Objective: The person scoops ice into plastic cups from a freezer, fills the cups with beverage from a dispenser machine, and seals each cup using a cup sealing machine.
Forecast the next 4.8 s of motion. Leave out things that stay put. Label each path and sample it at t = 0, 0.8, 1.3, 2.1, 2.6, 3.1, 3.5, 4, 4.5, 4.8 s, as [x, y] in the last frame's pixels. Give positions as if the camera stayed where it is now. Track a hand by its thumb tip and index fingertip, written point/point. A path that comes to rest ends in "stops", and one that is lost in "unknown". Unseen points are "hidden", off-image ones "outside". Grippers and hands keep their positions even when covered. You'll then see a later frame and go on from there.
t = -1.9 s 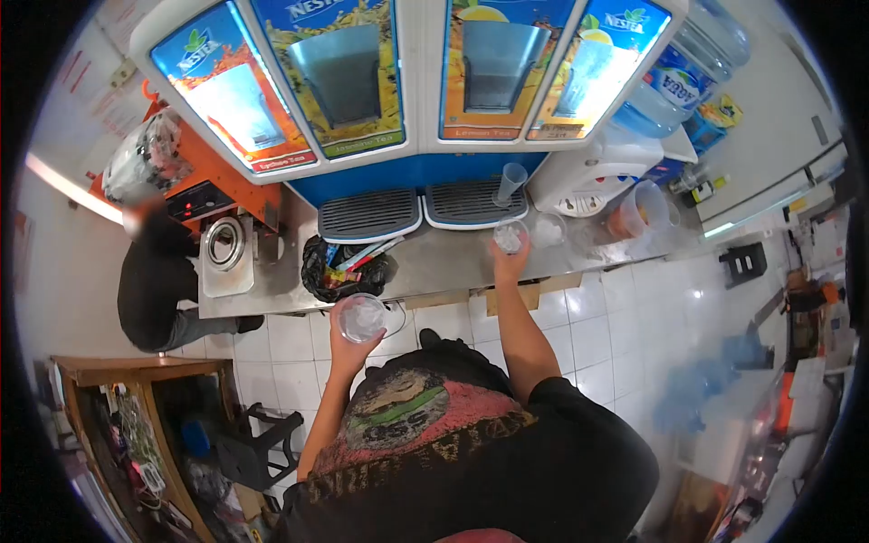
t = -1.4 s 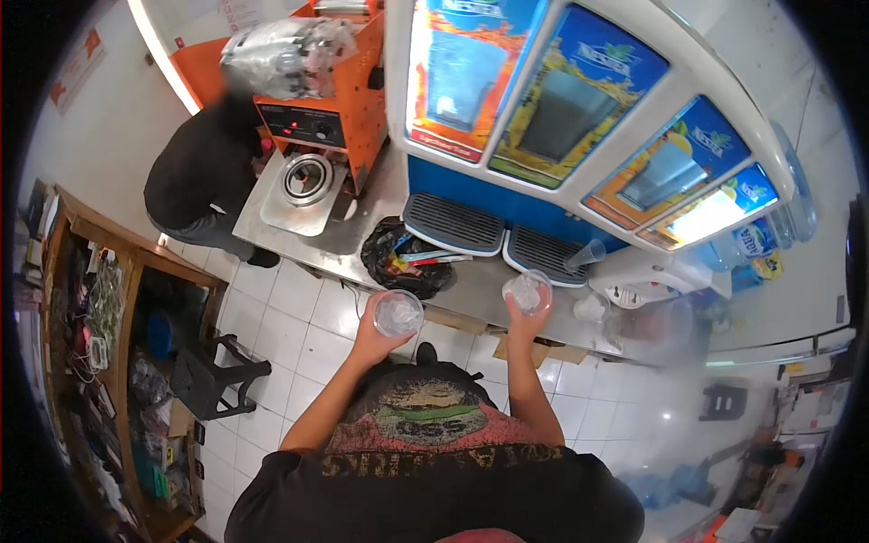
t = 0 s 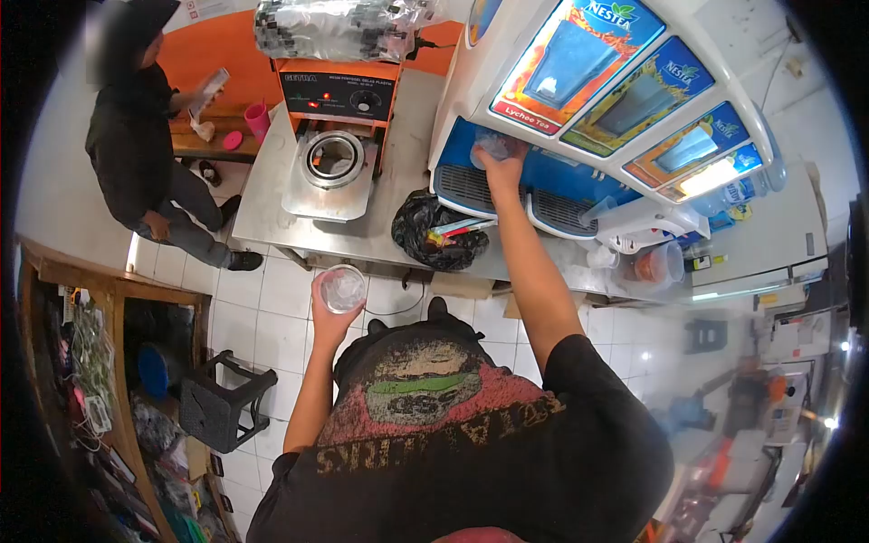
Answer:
clear plastic cup with ice: [344, 289] [347, 292] [348, 301] [359, 301] [360, 295] [356, 299] [353, 300] [338, 313] [350, 302] [353, 294]
left hand: [364, 302]/[331, 272] [368, 305]/[334, 275] [369, 314]/[337, 286] [377, 313]/[348, 285] [382, 308]/[351, 279] [377, 311]/[345, 285] [373, 313]/[341, 283] [360, 321]/[324, 298] [372, 313]/[338, 287] [374, 307]/[340, 279]
right hand: [476, 147]/[513, 132] [477, 147]/[510, 128] [475, 146]/[505, 127] [475, 143]/[511, 122] [477, 146]/[509, 125] [478, 145]/[505, 126] [482, 145]/[486, 141] [488, 146]/[496, 134] [495, 143]/[500, 134] [480, 146]/[502, 123]

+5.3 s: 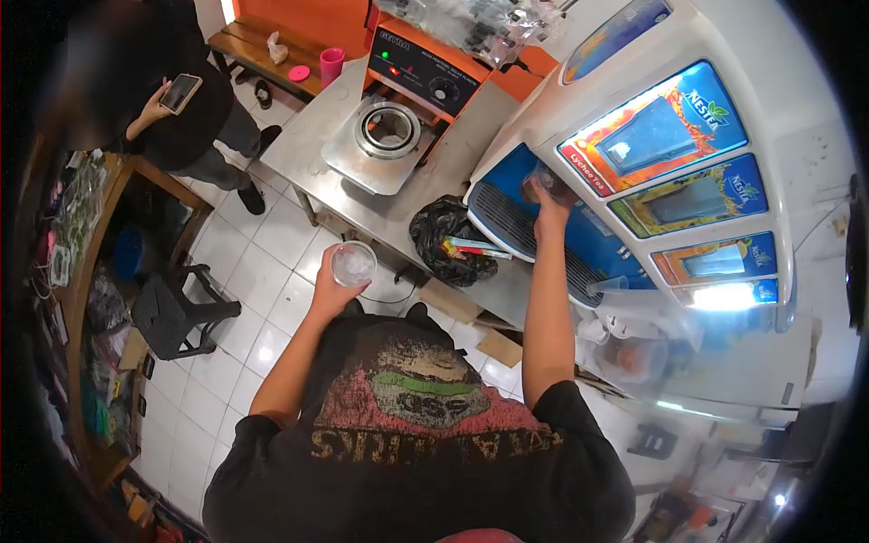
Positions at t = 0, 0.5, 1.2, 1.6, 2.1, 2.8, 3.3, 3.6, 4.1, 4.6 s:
clear plastic cup with ice: [353, 265] [347, 265] [392, 266] [413, 259] [393, 254] [349, 270] [359, 266] [360, 262] [370, 269] [370, 266]
left hand: [367, 283]/[345, 247] [364, 284]/[339, 248] [406, 288]/[389, 245] [425, 278]/[407, 236] [405, 269]/[386, 230] [367, 286]/[341, 249] [375, 282]/[350, 243] [375, 280]/[351, 241] [382, 294]/[385, 265] [384, 289]/[366, 248]
right hand: [529, 181]/[561, 168] [529, 179]/[564, 168] [521, 187]/[537, 178] [522, 191]/[535, 180] [529, 181]/[559, 166] [534, 179]/[558, 165] [529, 182]/[561, 167] [528, 181]/[561, 165] [528, 179]/[561, 167] [529, 179]/[553, 168]

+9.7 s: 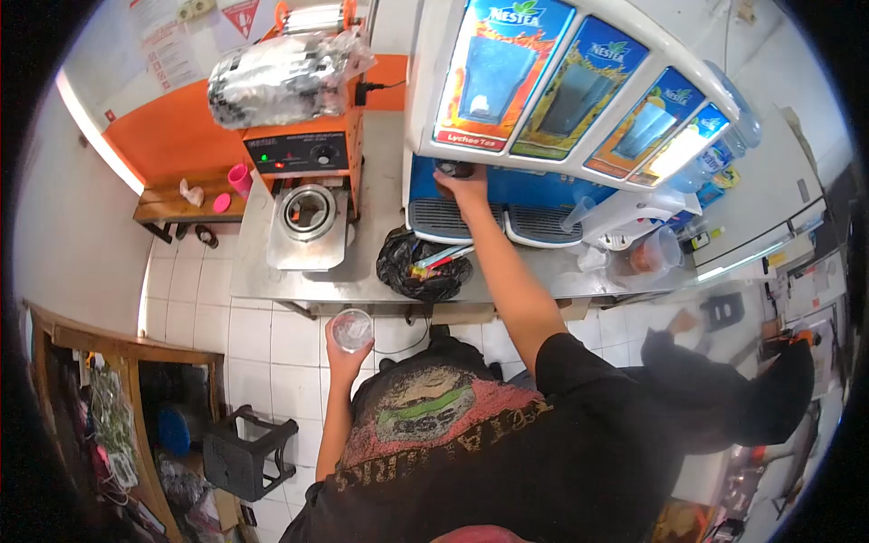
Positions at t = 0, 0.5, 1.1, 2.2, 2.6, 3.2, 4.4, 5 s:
clear plastic cup with ice: [353, 330] [348, 331] [347, 330] [343, 332] [343, 330] [341, 325] [345, 351] [345, 338]
left hand: [373, 342]/[342, 316] [369, 341]/[337, 317] [368, 340]/[337, 316] [364, 342]/[333, 318] [364, 341]/[334, 316] [362, 334]/[333, 311] [356, 355]/[326, 333] [366, 348]/[335, 327]
right hand: [436, 176]/[460, 154] [436, 173]/[462, 150] [431, 172]/[462, 148] [434, 170]/[460, 147] [434, 174]/[460, 150] [435, 174]/[463, 149] [436, 180]/[443, 170] [436, 178]/[466, 147]

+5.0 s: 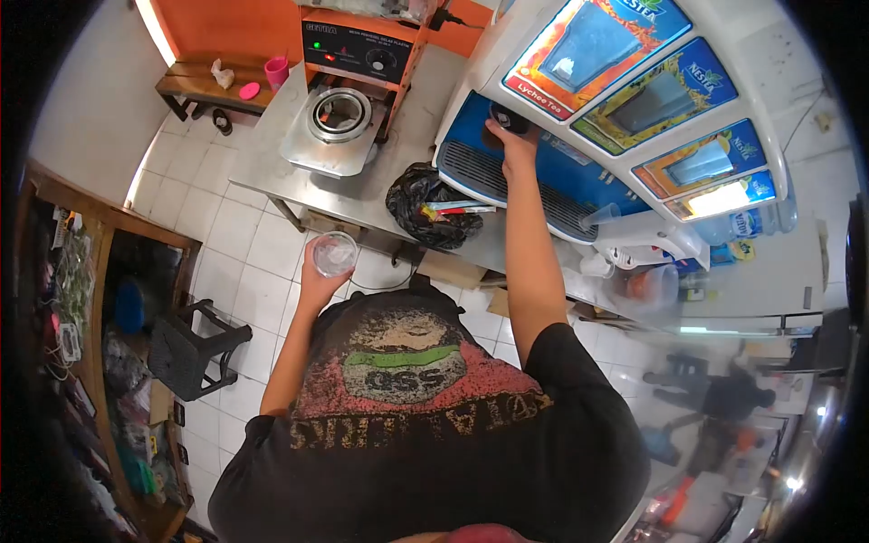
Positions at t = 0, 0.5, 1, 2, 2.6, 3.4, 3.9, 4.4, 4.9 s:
clear plastic cup with ice: [334, 254] [335, 255] [336, 255] [336, 255] [388, 248] [554, 187] [553, 148] stops
clear plastic cup with ice: [508, 124] [508, 124] [506, 123] [521, 145] [529, 234] stops
right hand: [486, 123]/[525, 107] [486, 124]/[521, 108] [485, 124]/[523, 107] [499, 148]/[533, 136] [511, 232]/[544, 227] [524, 262]/[554, 247] [570, 305]/[590, 300] stops

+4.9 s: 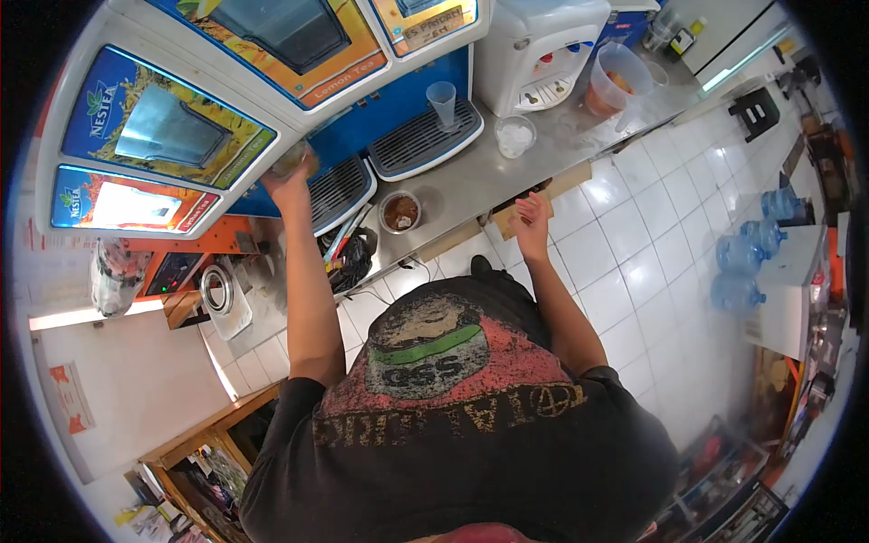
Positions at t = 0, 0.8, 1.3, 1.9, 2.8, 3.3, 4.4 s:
clear plastic cup with ice: [292, 163] [293, 162] [293, 161] [299, 157] [295, 157] [285, 188] [270, 318]
clear plastic cup with ice: [515, 137] [515, 137] [515, 137] [513, 138] [513, 131] [488, 155] [303, 156]
left hand: [309, 151]/[267, 147] [310, 149]/[261, 149] [307, 154]/[263, 150] [316, 154]/[275, 143] [310, 158]/[270, 148] [307, 191]/[270, 176] [291, 317]/[255, 307]
right hand: [510, 217]/[530, 193] [510, 215]/[528, 192] [520, 171]/[554, 149] [506, 159]/[547, 133] [497, 143]/[538, 118] [472, 173]/[514, 127] [272, 191]/[285, 138]

